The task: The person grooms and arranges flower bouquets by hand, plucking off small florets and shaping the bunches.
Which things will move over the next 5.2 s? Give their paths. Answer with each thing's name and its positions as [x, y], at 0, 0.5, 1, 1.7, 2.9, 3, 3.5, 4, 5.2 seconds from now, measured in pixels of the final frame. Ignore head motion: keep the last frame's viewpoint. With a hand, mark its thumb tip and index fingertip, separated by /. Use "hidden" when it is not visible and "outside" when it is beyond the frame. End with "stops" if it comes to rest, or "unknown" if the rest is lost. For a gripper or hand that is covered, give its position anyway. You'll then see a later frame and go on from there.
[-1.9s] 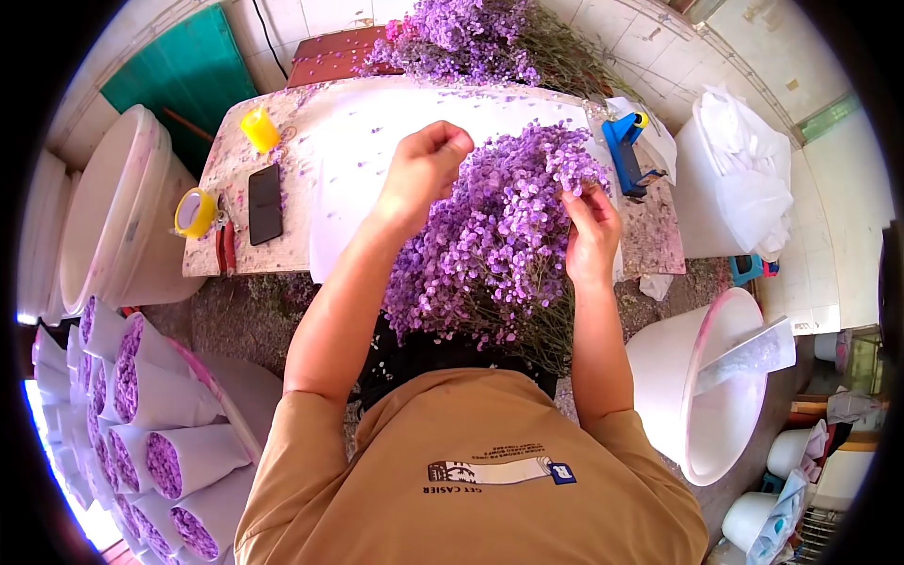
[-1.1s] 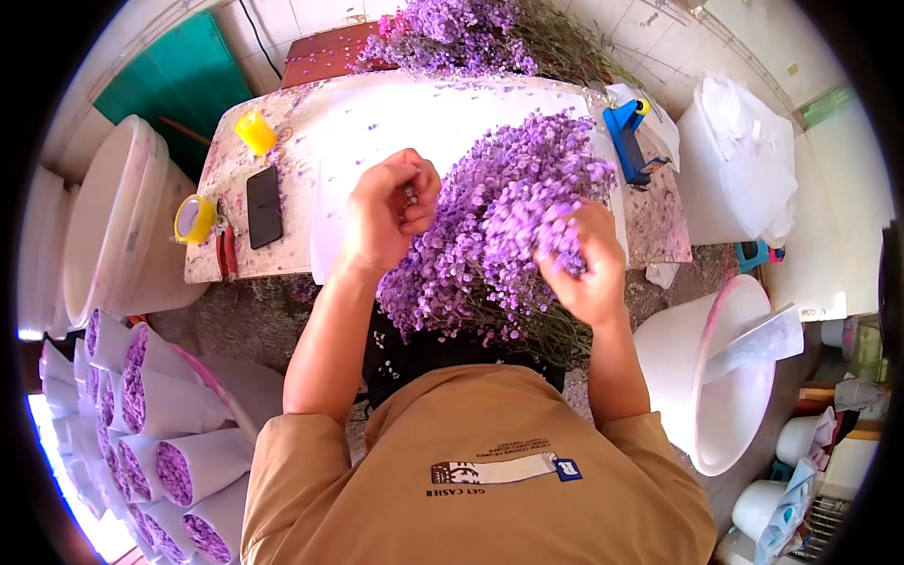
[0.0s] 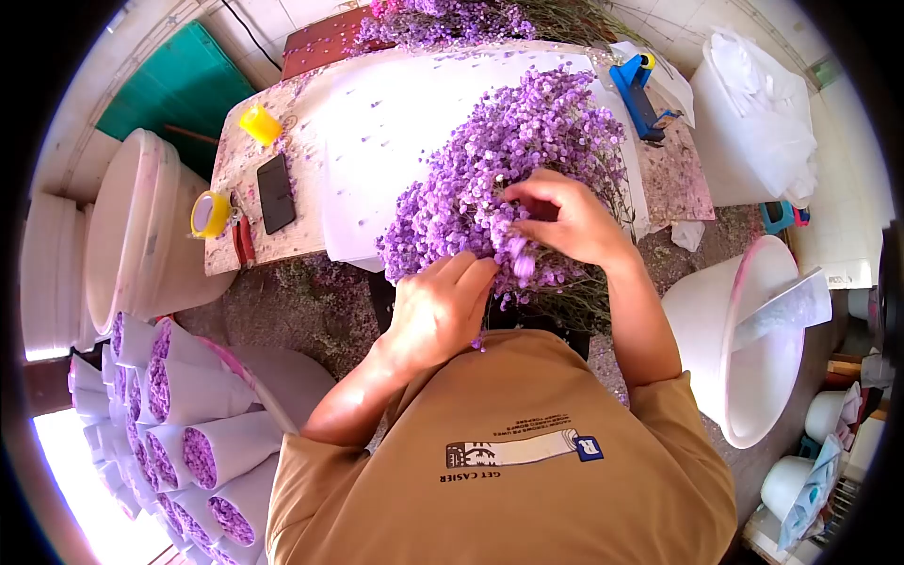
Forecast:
purple baby's breath bouquet: [504, 191] [505, 209] [509, 213] [524, 211] [531, 214] [530, 219] [533, 217] [531, 215] [526, 222]
left hand: [489, 281]/[491, 270] [471, 279]/[473, 261] [473, 243]/[471, 233] [508, 320]/[504, 315] [507, 229]/[491, 212] [516, 243]/[502, 222] [531, 238]/[524, 231] [523, 257]/[524, 241] [508, 252]/[507, 246]
right hand: [516, 228]/[510, 205] [532, 244]/[528, 228] [534, 235]/[531, 224] [537, 237]/[537, 219] [580, 213]/[581, 195] [574, 213]/[573, 194] [556, 225]/[559, 203] [559, 218]/[555, 198] [546, 228]/[544, 209]

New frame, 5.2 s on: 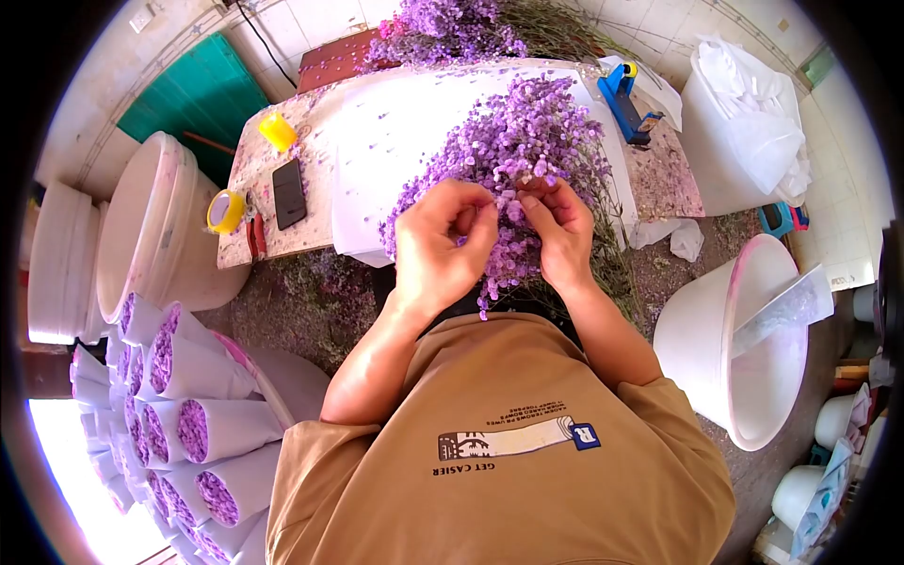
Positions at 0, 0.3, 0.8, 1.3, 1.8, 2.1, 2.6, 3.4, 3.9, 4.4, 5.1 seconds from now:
left hand: [487, 209]/[487, 204] [470, 174]/[470, 182] [475, 169]/[488, 176] [499, 199]/[494, 189] [513, 222]/[506, 212] [482, 208]/[488, 205] [492, 207]/[490, 200] [458, 172]/[474, 187] [493, 202]/[492, 196] [462, 190]/[464, 191] [433, 125]/[432, 128]
right hand: [527, 201]/[524, 185] [528, 200]/[526, 187] [533, 195]/[530, 193] [528, 202]/[523, 191] [525, 207]/[523, 198] [520, 214]/[520, 205] [518, 215]/[517, 208] [516, 216]/[517, 211] [512, 217]/[512, 212] [499, 226]/[496, 220] [494, 231]/[491, 224]

